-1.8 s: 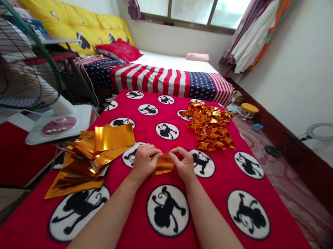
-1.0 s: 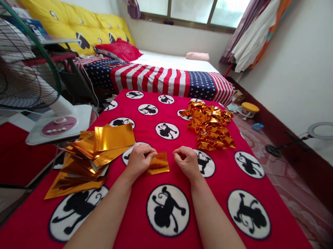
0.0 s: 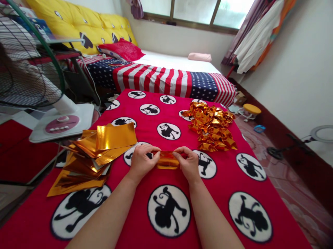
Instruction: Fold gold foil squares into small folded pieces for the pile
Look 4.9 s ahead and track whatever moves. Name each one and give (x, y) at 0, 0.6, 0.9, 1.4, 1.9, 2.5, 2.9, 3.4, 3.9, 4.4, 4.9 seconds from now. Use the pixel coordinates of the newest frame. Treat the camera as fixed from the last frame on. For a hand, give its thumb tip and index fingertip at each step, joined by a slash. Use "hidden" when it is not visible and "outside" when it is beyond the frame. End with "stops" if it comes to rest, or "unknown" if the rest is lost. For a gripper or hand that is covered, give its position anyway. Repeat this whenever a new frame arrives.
gold foil square with white backing: (168, 160) (166, 160) (167, 162) (169, 147) (165, 149) (166, 147) (167, 147) (168, 149) (167, 156) (171, 141) (165, 145)
left hand: (158, 152)/(161, 152) (160, 150)/(159, 146) (160, 149)/(160, 152) (165, 153)/(162, 159) (161, 151)/(157, 156) (158, 147)/(157, 147) (158, 147)/(157, 146) (148, 142)/(156, 140) (157, 147)/(158, 140) (162, 150)/(163, 145) (164, 151)/(164, 145)
right hand: (174, 153)/(174, 154) (176, 152)/(177, 153) (175, 152)/(176, 154) (181, 147)/(182, 148) (182, 148)/(181, 147) (184, 147)/(189, 139) (185, 149)/(189, 145) (185, 147)/(188, 143) (183, 148)/(183, 146) (183, 147)/(187, 143) (172, 152)/(174, 147)

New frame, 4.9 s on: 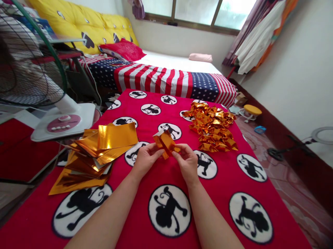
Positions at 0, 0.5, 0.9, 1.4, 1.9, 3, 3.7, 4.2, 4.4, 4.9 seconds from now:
gold foil square with white backing: (166, 145) (166, 144) (167, 146) (168, 156) (172, 162) (170, 156) (168, 155) (169, 155) (171, 151) (170, 152)
left hand: (165, 151)/(165, 145) (163, 150)/(167, 151) (166, 152)/(168, 150) (165, 154)/(159, 163) (168, 158)/(168, 160) (162, 149)/(162, 149) (161, 148)/(160, 149) (158, 147)/(151, 138) (152, 146)/(156, 141) (157, 158)/(170, 150)
right hand: (173, 152)/(175, 147) (167, 157)/(165, 156) (166, 157)/(165, 156) (181, 149)/(181, 146) (177, 150)/(177, 153) (183, 146)/(180, 142) (179, 149)/(179, 149) (179, 151)/(180, 151) (181, 149)/(181, 148) (180, 150)/(179, 148)

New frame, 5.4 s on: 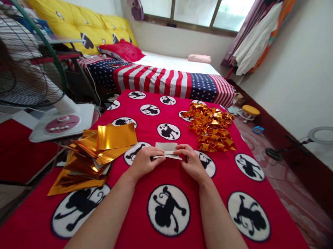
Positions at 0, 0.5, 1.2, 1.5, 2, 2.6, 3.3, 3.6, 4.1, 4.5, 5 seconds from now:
left hand: (164, 158)/(167, 156) (161, 151)/(162, 153) (160, 151)/(157, 155) (160, 152)/(157, 154) (161, 149)/(157, 142) (161, 149)/(159, 146) (161, 148)/(160, 148) (162, 148)/(160, 147) (160, 147)/(160, 147) (157, 150)/(156, 152) (156, 151)/(155, 145)
right hand: (181, 160)/(174, 153) (178, 154)/(180, 159) (178, 152)/(179, 157) (176, 152)/(179, 149) (176, 151)/(176, 153) (174, 150)/(173, 151) (174, 150)/(174, 152) (174, 150)/(174, 153) (174, 151)/(173, 152) (174, 152)/(174, 155) (176, 153)/(176, 152)

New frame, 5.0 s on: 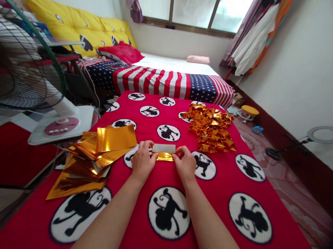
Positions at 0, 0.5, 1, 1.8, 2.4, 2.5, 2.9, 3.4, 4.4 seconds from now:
left hand: (156, 152)/(155, 147) (160, 156)/(160, 155) (159, 158)/(160, 155) (152, 158)/(161, 153) (155, 156)/(159, 158) (155, 155)/(160, 156) (156, 157)/(160, 154) (188, 173)/(183, 153) (164, 165)/(162, 150)
right hand: (176, 155)/(176, 153) (166, 156)/(173, 154) (175, 160)/(173, 155) (176, 160)/(173, 155) (147, 168)/(154, 150) (145, 173)/(156, 153) (164, 170)/(170, 154) (164, 169)/(166, 152) (166, 169)/(170, 153)

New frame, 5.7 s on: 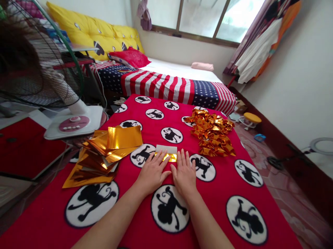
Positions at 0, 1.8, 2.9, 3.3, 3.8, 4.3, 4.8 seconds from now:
gold foil square with white backing: (166, 154) (163, 122) (170, 135) (171, 149) (167, 153) (163, 154) (164, 155)
left hand: (170, 171)/(171, 157) (157, 129)/(159, 123) (165, 139)/(168, 134) (162, 153)/(172, 150) (163, 159)/(168, 158) (162, 165)/(167, 163) (148, 231)/(154, 190)
right hand: (173, 165)/(178, 152) (127, 225)/(124, 211) unknown

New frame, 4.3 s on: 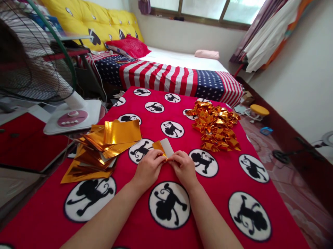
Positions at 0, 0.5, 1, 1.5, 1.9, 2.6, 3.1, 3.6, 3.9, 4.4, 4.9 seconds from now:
left hand: (161, 161)/(167, 158) (148, 225)/(153, 186) (161, 164)/(165, 161) (162, 161)/(165, 162) (162, 163)/(163, 164) (161, 163)/(164, 163) (162, 160)/(162, 163) (161, 159)/(160, 162) (160, 159)/(160, 162) (160, 159)/(161, 159) (159, 158)/(163, 159)

